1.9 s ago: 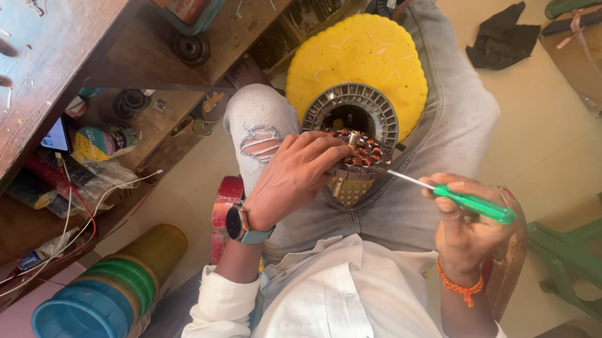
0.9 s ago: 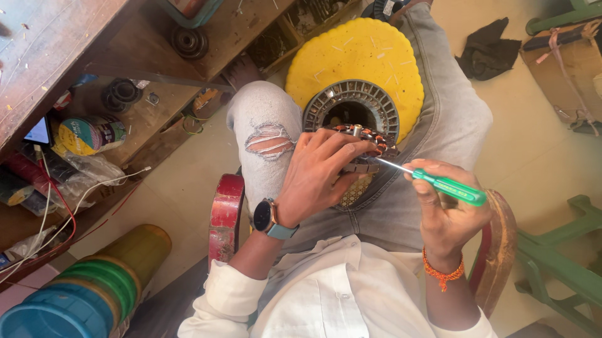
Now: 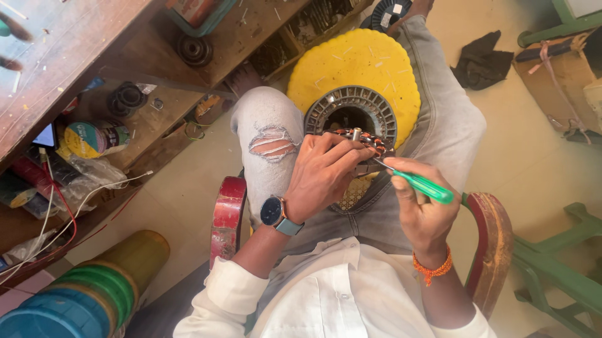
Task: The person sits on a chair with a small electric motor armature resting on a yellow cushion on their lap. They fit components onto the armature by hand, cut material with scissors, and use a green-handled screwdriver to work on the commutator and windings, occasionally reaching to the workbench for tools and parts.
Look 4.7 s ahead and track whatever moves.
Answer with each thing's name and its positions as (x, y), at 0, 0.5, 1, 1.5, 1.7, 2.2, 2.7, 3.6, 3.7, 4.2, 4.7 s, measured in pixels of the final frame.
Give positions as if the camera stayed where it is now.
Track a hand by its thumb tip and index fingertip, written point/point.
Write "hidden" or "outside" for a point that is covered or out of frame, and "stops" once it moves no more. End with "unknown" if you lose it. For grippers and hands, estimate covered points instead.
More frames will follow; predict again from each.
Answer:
green-handled screwdriver: (412, 179) (425, 181) (418, 170) (405, 164) (409, 168) (432, 199) (401, 190) (391, 195) (404, 183) (421, 193) (401, 189)
left hand: (352, 169)/(371, 150) (346, 169)/(369, 145) (345, 167)/(371, 144) (344, 166)/(370, 145) (343, 168)/(370, 146) (350, 172)/(368, 144) (349, 166)/(368, 144) (351, 161)/(370, 143) (348, 165)/(370, 143) (343, 151)/(359, 129) (348, 169)/(363, 140)
right hand: (395, 173)/(398, 163) (413, 179)/(414, 166) (406, 169)/(408, 158) (388, 163)/(390, 150) (394, 162)/(392, 151) (424, 197)/(422, 186) (384, 182)/(388, 169) (376, 186)/(382, 171) (383, 180)/(387, 165) (410, 194)/(413, 179) (384, 182)/(389, 168)

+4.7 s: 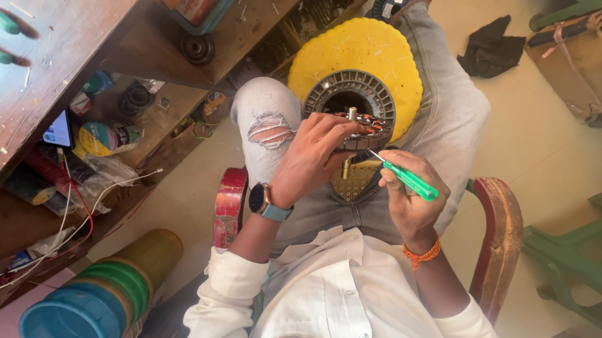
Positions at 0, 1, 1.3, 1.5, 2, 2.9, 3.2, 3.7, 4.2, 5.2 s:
green-handled screwdriver: (403, 175) (401, 168) (409, 166) (440, 176) (418, 155) (407, 145) (420, 137) (432, 164) (409, 162) (379, 176)
left hand: (349, 158)/(362, 126) (359, 148)/(367, 126) (357, 149)/(367, 124) (358, 155)/(366, 116) (354, 161)/(367, 131) (361, 155)/(381, 126) (352, 151)/(369, 114) (361, 145)/(370, 119) (363, 150)/(371, 122) (358, 145)/(371, 118)
right hand: (384, 168)/(390, 154) (384, 163)/(388, 153) (391, 163)/(395, 151) (429, 175)/(433, 163) (398, 155)/(404, 142) (387, 145)/(394, 130) (404, 137)/(407, 126) (417, 164)/(422, 153) (385, 159)/(396, 148) (367, 162)/(378, 153)

